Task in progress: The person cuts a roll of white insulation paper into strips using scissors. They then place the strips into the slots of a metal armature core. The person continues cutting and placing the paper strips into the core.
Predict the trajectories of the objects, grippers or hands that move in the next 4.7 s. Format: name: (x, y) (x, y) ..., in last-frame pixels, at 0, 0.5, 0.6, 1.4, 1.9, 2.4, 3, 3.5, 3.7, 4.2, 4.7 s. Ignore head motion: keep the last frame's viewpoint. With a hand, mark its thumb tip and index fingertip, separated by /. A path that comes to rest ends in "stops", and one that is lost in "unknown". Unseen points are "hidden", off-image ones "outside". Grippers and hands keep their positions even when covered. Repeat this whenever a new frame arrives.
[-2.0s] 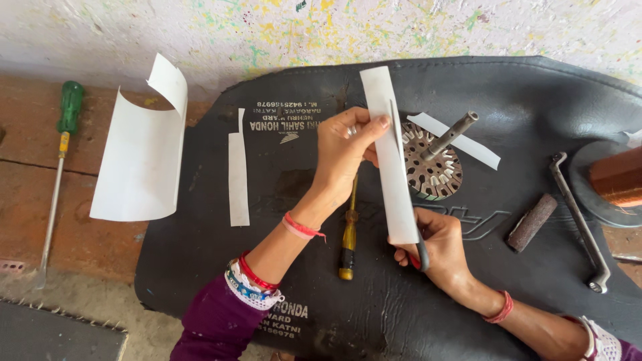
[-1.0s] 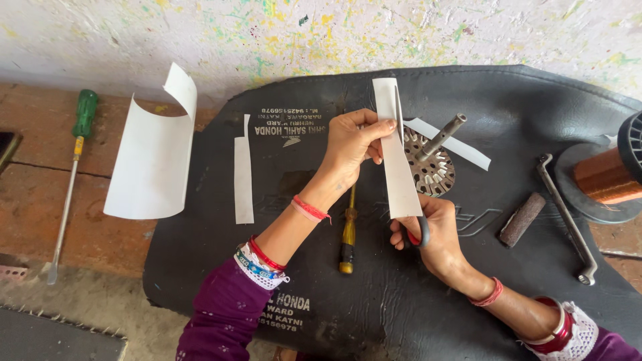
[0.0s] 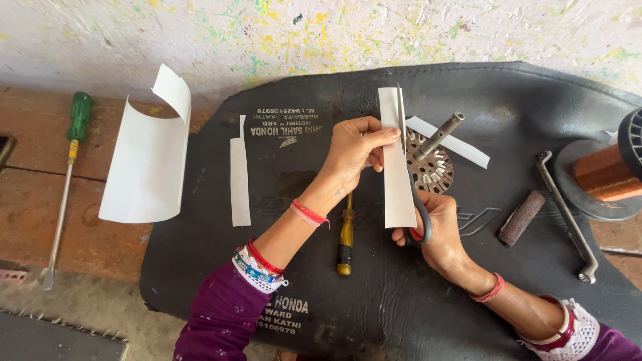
scissors with black and red handles: (408, 166) (415, 160) (415, 160) (420, 157) (435, 149) (495, 129) (403, 165) (408, 160) (409, 160) (408, 163) (470, 132)
long white paper strip: (395, 157) (404, 169) (402, 169) (407, 181) (395, 173) (392, 160) (373, 124) (388, 134) (390, 135) (387, 134) (349, 98)
left hand: (395, 130)/(389, 140) (405, 139)/(400, 148) (406, 139)/(400, 148) (412, 148)/(408, 156) (399, 140)/(399, 140) (405, 155)/(411, 158) (375, 114)/(375, 117) (386, 125)/(385, 127) (389, 125)/(388, 127) (386, 123)/(386, 126) (345, 98)/(363, 116)
right hand: (399, 200)/(395, 212) (404, 201)/(401, 212) (404, 200)/(402, 213) (407, 194)/(404, 209) (412, 192)/(410, 201) (442, 172)/(439, 164) (408, 217)/(387, 213) (409, 211)/(390, 209) (410, 211)/(394, 212) (402, 215)/(397, 220) (436, 181)/(436, 180)

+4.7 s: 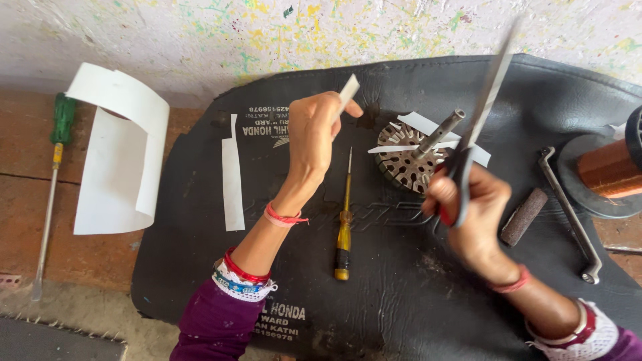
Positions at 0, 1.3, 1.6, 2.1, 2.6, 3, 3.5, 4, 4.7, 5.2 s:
scissors with black and red handles: (468, 140) (492, 143) (476, 134) stops
long white paper strip: (343, 98) (257, 150) (356, 173) (377, 177) (375, 149) (369, 135) (370, 132) (373, 146) (372, 152) (364, 130)
thin white paper offcut: (413, 147) (350, 127) (315, 133) stops
left hand: (338, 99)/(358, 116) (301, 122)/(293, 110) (391, 160)/(385, 155) (410, 175)/(407, 168) (377, 142)/(376, 145) (370, 131)/(370, 137) (372, 127)/(373, 134) (376, 140)/(377, 140) (380, 151)/(373, 148) (361, 130)/(363, 125)
right hand: (434, 182)/(435, 181) (514, 166)/(520, 149) (472, 155)/(478, 143) (445, 164)/(441, 153) (443, 160)/(443, 148) (458, 152)/(460, 143) (458, 153)/(461, 143) (465, 149)/(471, 141) (490, 180)/(522, 175) (487, 154)/(507, 125)

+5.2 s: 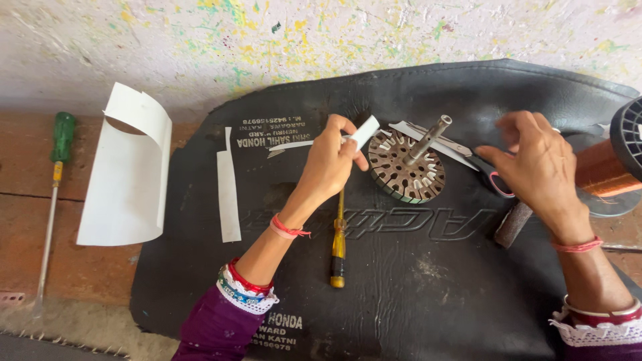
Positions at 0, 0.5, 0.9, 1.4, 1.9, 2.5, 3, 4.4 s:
long white paper strip: (356, 137) (361, 150) (359, 145) (380, 129) (380, 113) (353, 130) (348, 134) (346, 137)
left hand: (353, 137)/(355, 132) (363, 144)/(366, 143) (360, 140)/(363, 140) (388, 127)/(390, 121) (382, 115)/(382, 105) (381, 122)/(382, 125) (399, 122)/(401, 122) (396, 126)/(398, 127)
right hand: (476, 156)/(494, 127) (436, 147)/(434, 129) (425, 173)/(432, 155) (444, 174)/(426, 161) (429, 185)/(423, 161) (422, 125)/(421, 112) (427, 125)/(425, 120) (427, 135)/(420, 130)

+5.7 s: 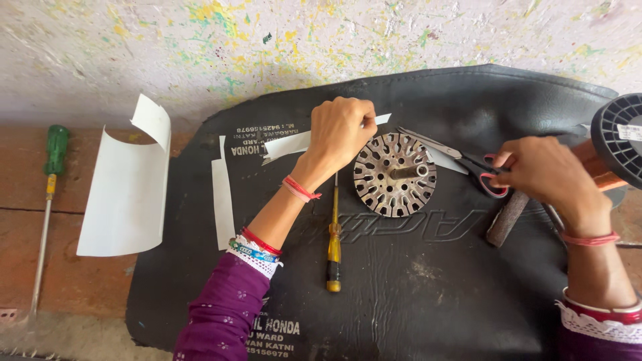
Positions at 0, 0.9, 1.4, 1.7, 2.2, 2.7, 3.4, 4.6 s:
scissors with black and red handles: (459, 156) (521, 169) (428, 190) (399, 201) (404, 196) (406, 193) (404, 193) (409, 191)
long white paper strip: (323, 136) (328, 138) (319, 135) (311, 129) (335, 144) (349, 166) (345, 173) (322, 173)
left hand: (370, 119)/(369, 122) (370, 119)/(372, 125) (363, 112)/(364, 119) (356, 102)/(359, 108) (382, 122)/(384, 110) (395, 147)/(385, 135) (393, 151)/(384, 142) (376, 149)/(373, 144)
right hand: (495, 178)/(500, 165) (526, 187)/(527, 186) (425, 245)/(418, 231) (396, 255)/(399, 246) (412, 250)/(396, 241) (416, 238)/(399, 243) (419, 240)/(400, 248) (408, 233)/(408, 247)

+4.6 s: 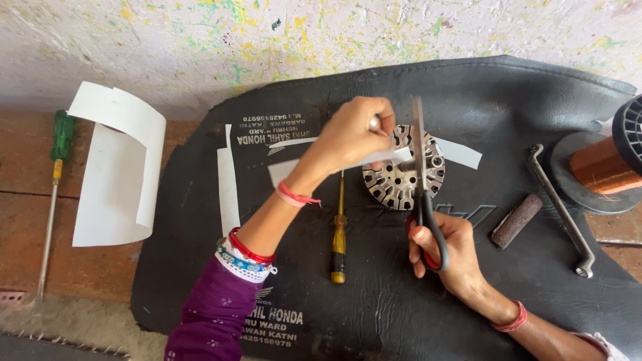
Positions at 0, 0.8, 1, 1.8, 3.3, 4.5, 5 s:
scissors with black and red handles: (420, 186) (504, 142) (499, 146) (489, 154) stops
long white paper strip: (331, 164) (297, 187) stops
small white paper piece: (399, 155) (408, 152) (396, 134) (394, 124) (329, 105) (388, 129) (420, 178)
yellow-handled screwdriver: (339, 223) (339, 223) (339, 223) (339, 223) (339, 223) (366, 230) (482, 207)
left hand: (387, 141)/(384, 136) (404, 155)/(382, 130) (395, 144)/(384, 133) (389, 120)/(389, 118) (323, 97)/(322, 100) (382, 120)/(386, 119) (417, 171)/(422, 165)
right hand: (417, 228)/(416, 242) (497, 184)/(514, 173) (497, 182)/(518, 170) (464, 141)/(465, 122) (410, 147)/(407, 151) (347, 226)/(359, 215) (485, 207)/(476, 191)

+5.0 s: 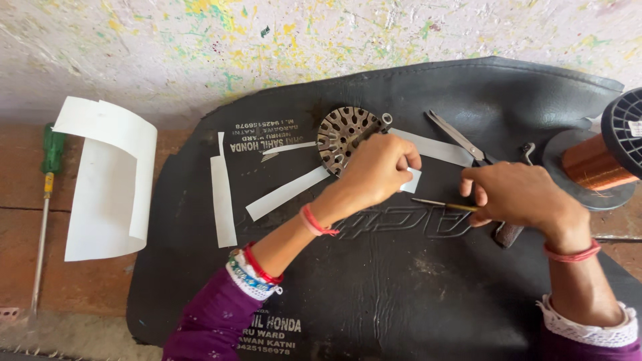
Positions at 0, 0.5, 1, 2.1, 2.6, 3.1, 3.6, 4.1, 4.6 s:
small white paper piece: (411, 180) (416, 187) (416, 183) (424, 182) stops
yellow-handled screwdriver: (471, 209) (506, 219) (506, 219) (506, 219) (506, 219) (506, 219) (506, 219) (507, 217) (499, 237)
left hand: (407, 174)/(413, 168) (410, 182)/(416, 167) (411, 176)/(414, 172) (410, 187)/(409, 187) (406, 197)/(402, 196) (405, 194)/(397, 194) (394, 199)/(388, 197) (396, 201)/(392, 195) (398, 202)/(394, 199)
right hand: (477, 207)/(468, 192) (456, 138)/(457, 128) (428, 177)/(423, 165) (435, 188)/(431, 186) (441, 194)/(425, 182) (435, 196)/(426, 184) (442, 183)/(436, 174) (448, 181)/(451, 175) (434, 194)/(431, 187)

